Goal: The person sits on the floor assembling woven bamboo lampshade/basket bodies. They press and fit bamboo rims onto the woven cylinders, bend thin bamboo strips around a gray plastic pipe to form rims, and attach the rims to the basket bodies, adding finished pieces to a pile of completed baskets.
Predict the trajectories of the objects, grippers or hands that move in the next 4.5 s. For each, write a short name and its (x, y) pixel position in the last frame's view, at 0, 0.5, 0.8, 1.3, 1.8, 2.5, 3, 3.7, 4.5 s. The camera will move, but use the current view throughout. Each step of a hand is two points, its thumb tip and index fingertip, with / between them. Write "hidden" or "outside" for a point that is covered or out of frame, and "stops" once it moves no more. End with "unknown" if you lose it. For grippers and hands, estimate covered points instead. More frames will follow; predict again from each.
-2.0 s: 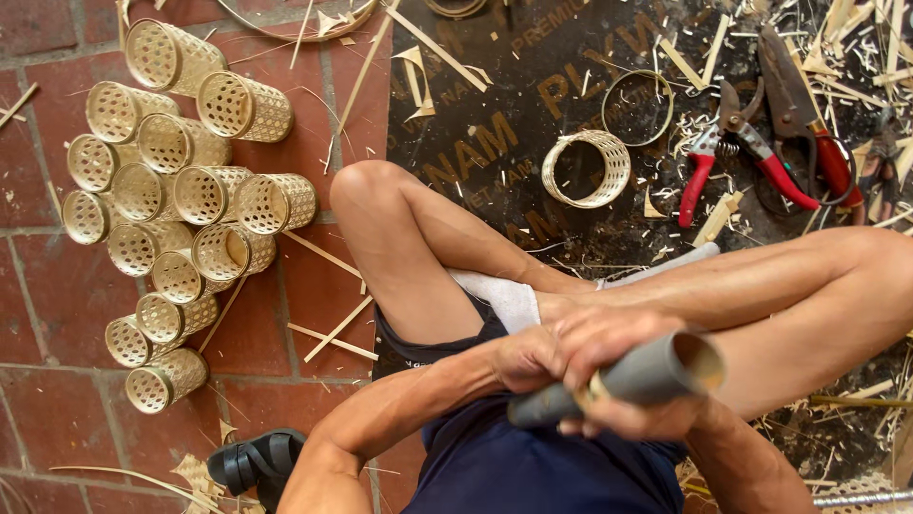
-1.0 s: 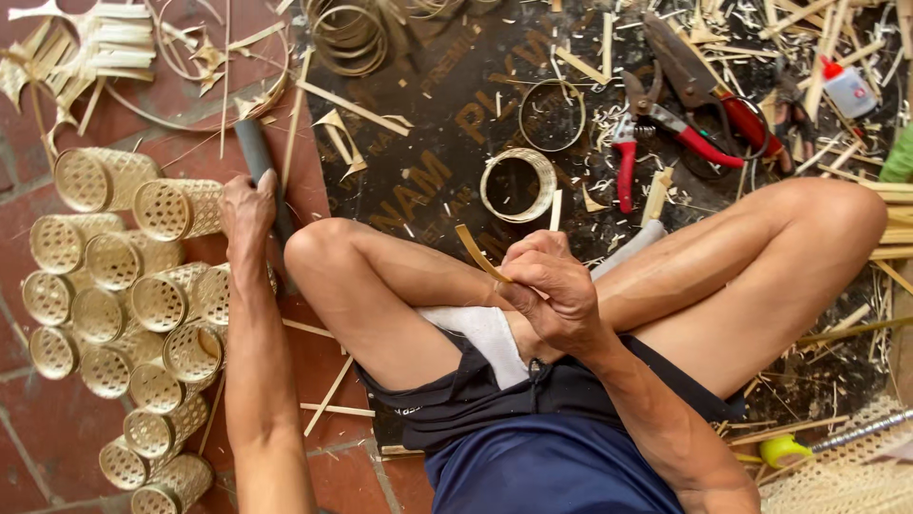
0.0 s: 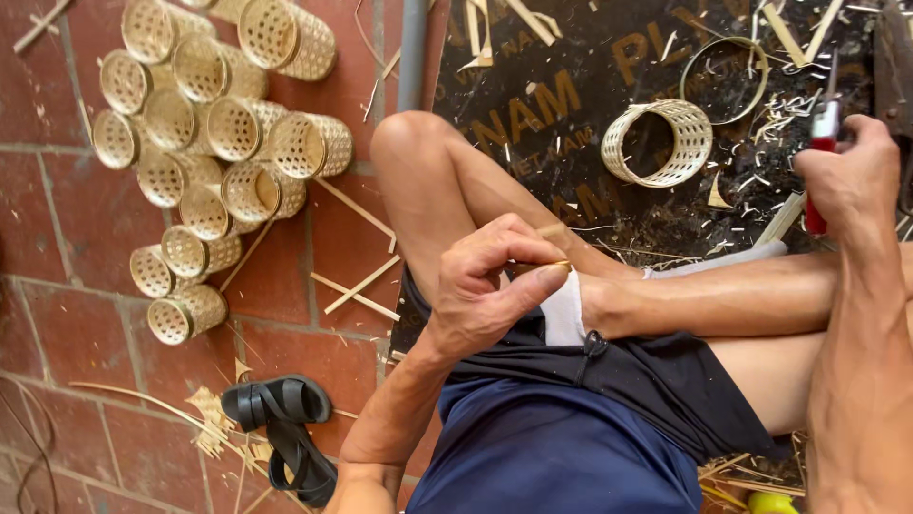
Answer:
thin bamboo strip: (542, 236) (517, 210) (518, 205) (530, 204) (568, 247) (640, 267) (637, 293) (653, 349) (699, 382)
red-handled pruning shears: (825, 150) (664, 316) (666, 331) (673, 347) (792, 156) (753, 137) stops
red-handled knife: (896, 64) (896, 64) (896, 64) (896, 64) (896, 64) outside outside (744, 394) (765, 404)
left hand: (559, 273)/(560, 264) (600, 269)/(597, 253) (600, 274)/(594, 255) (597, 284)/(588, 269) (564, 284)/(572, 260) (632, 278)/(655, 250) (626, 309)/(652, 276) (638, 362)/(664, 336) (661, 332)/(685, 313)
right hand: (798, 163)/(838, 132) (630, 329)/(659, 262) (626, 346)/(655, 275) (641, 360)/(654, 307) (724, 161)/(785, 135) (882, 124)/(910, 103) (813, 298)/(787, 263) (721, 422)/(680, 341) (707, 437)/(681, 354)

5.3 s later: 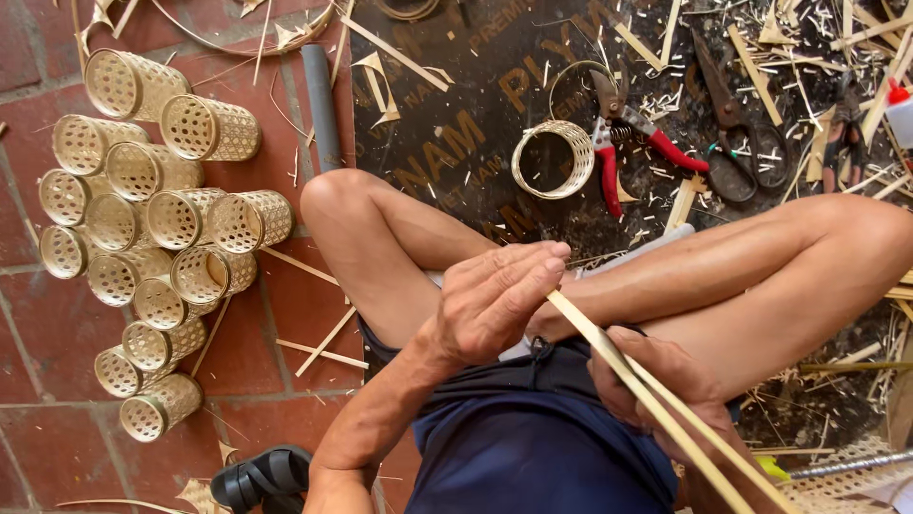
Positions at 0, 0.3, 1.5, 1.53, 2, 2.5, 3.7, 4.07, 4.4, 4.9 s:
thin bamboo strip: (628, 374) (669, 372) (559, 106) (553, 104) (622, 140) (576, 210) (694, 202) (686, 192) (614, 207) (547, 175)
thin bamboo strip: hidden (647, 394) (525, 110) (518, 104) (456, 103) (450, 125) stops
red-handled knife: (616, 357) (638, 324) (774, 118) stops
woven bamboo cylinder: (552, 158) (552, 158) (552, 158) (552, 158) (552, 158) (552, 158) (567, 182) (536, 180) stops
left hand: (560, 296)/(561, 265) (575, 283)/(558, 254) (510, 185)/(511, 190) (507, 184)/(507, 188) (451, 159)/(436, 162) (479, 192)/(475, 183) (535, 216)/(537, 210) (509, 202)/(510, 182) (459, 189)/(476, 171) (513, 250)/(531, 235)
right hand: (620, 348)/(577, 342) (595, 309)/(586, 259) (615, 54)/(605, 49) (613, 50)/(603, 45) (768, 56)/(759, 54) (727, 172)/(714, 165) (851, 201)/(830, 201) (827, 178)/(804, 177) (776, 155)/(749, 155) (566, 267)/(562, 255)

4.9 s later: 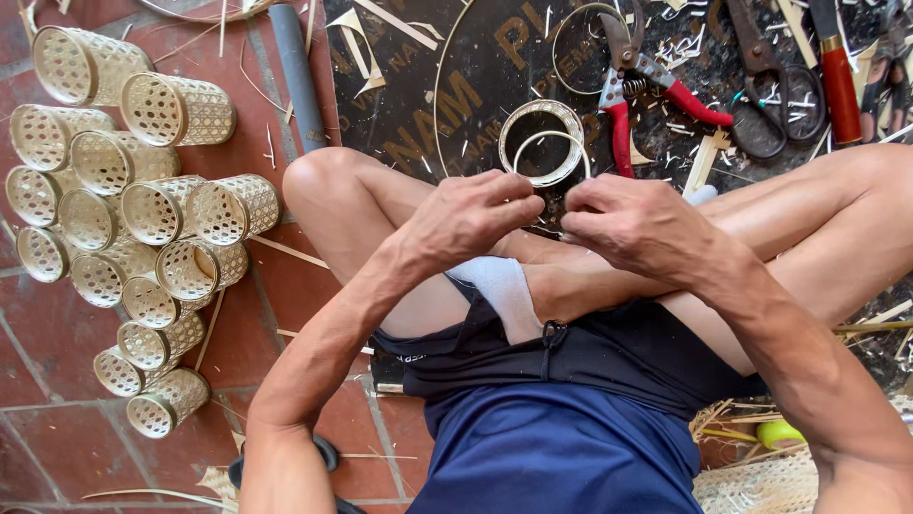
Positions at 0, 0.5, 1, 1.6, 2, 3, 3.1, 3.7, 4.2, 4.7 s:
thin bamboo strip: (551, 134) (549, 117) (546, 115) (534, 119) (537, 120) (527, 120) (519, 114) (515, 118) (510, 127) (512, 135)
woven bamboo cylinder: (542, 143) (545, 149) (543, 149) (533, 152) (535, 152) (523, 152) (518, 146) (516, 152) (512, 163) (505, 160)
left hand: (516, 220)/(535, 203) (521, 216)/(531, 186) (523, 190)/(526, 191) (518, 206)/(519, 196) (521, 202)/(528, 185) (515, 206)/(524, 188) (516, 202)/(523, 185) (509, 191)/(513, 188) (511, 217)/(512, 210) (491, 212)/(506, 195)
right hand: (575, 236)/(570, 223) (569, 219)/(566, 210) (565, 214)/(562, 203) (550, 217)/(557, 199) (558, 218)/(556, 199) (561, 207)/(557, 194) (555, 199)/(555, 186) (554, 211)/(548, 196) (553, 211)/(550, 197) (545, 225)/(538, 213)

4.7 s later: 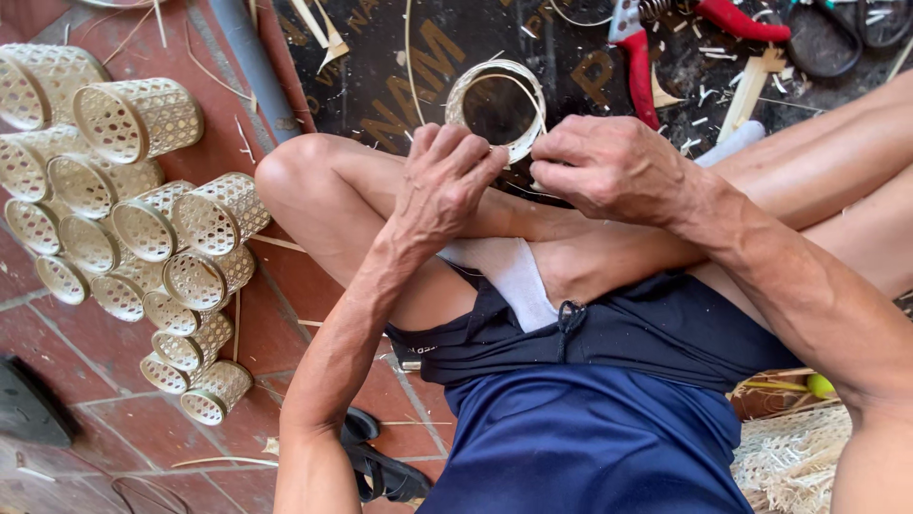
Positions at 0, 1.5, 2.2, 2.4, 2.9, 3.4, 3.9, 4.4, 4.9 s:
woven bamboo cylinder: (495, 111) (506, 98) (519, 124) (513, 188) (494, 243) (499, 245) (485, 224) (491, 216) (491, 214)
left hand: (490, 172)/(504, 151) (496, 168)/(500, 159) (505, 196)/(517, 168) (494, 274)/(506, 239) (488, 339)/(497, 304) (494, 342)/(500, 304) (489, 302)/(495, 263) (495, 288)/(503, 259) (485, 279)/(502, 256)
right hand: (554, 182)/(544, 170) (506, 134)/(503, 111) (547, 165)/(553, 165) (563, 242)/(560, 233) (541, 313)/(523, 288) (545, 319)/(531, 290) (593, 168)/(580, 155) (498, 189)/(502, 162) (508, 169)/(517, 162)

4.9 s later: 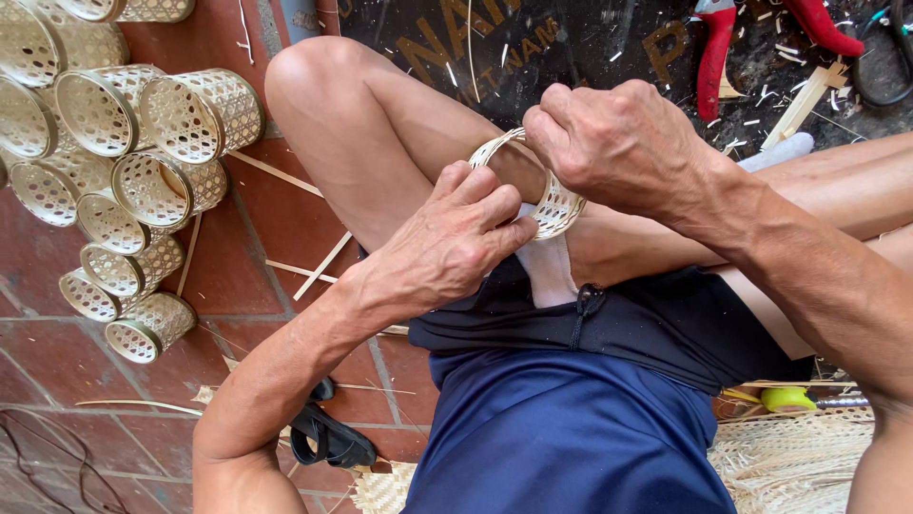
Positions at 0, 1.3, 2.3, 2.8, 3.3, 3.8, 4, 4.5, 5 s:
woven bamboo cylinder: (528, 183) (532, 207) (538, 190) (534, 198) (535, 212) (532, 215) (531, 222) (528, 235) (523, 234)
left hand: (509, 252)/(532, 230) (514, 310)/(529, 267) (505, 252)/(540, 232) (503, 281)/(529, 245) (505, 307)/(532, 268) (500, 304)/(522, 266) (492, 313)/(513, 284) (497, 327)/(508, 293) (501, 312)/(507, 291)
right hand: (552, 139)/(565, 132) (588, 266)/(574, 236) (557, 146)/(569, 145) (564, 267)/(555, 231) (573, 288)/(549, 261) (566, 288)/(553, 267) (570, 300)/(551, 273) (578, 312)/(560, 286) (573, 310)/(555, 287)

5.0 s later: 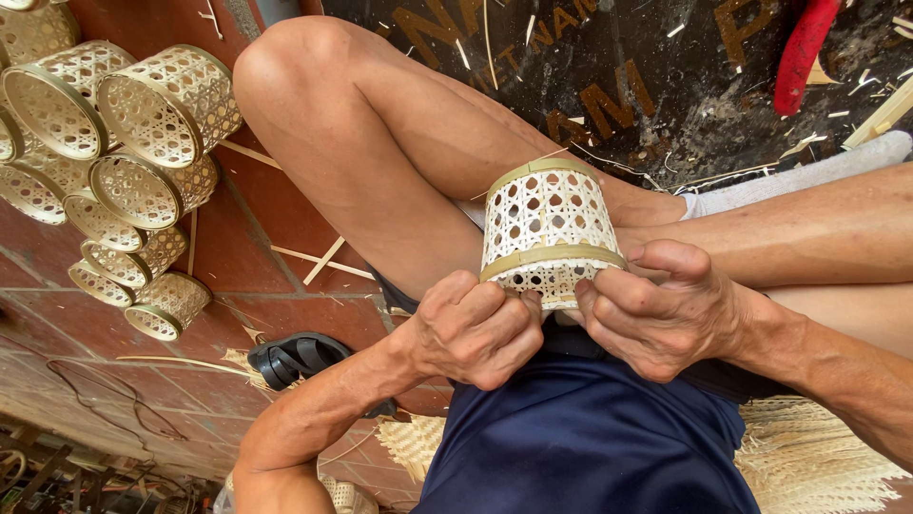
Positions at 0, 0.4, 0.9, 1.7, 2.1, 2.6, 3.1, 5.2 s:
woven bamboo cylinder: (549, 231) (558, 211) (562, 188) (600, 208) (588, 179) (629, 120) (636, 50) outside
left hand: (522, 323)/(529, 303) (546, 313)/(565, 272) (532, 263)/(548, 246) (521, 255)/(518, 225) (536, 254)/(532, 235) (603, 140)/(581, 70) (589, 24)/outside (628, 38)/outside
right hand: (602, 317)/(584, 294) (610, 305)/(584, 279) (581, 263)/(581, 253) (667, 239)/(730, 108) (687, 181)/(725, 115) (706, 77)/(695, 25) outside unknown

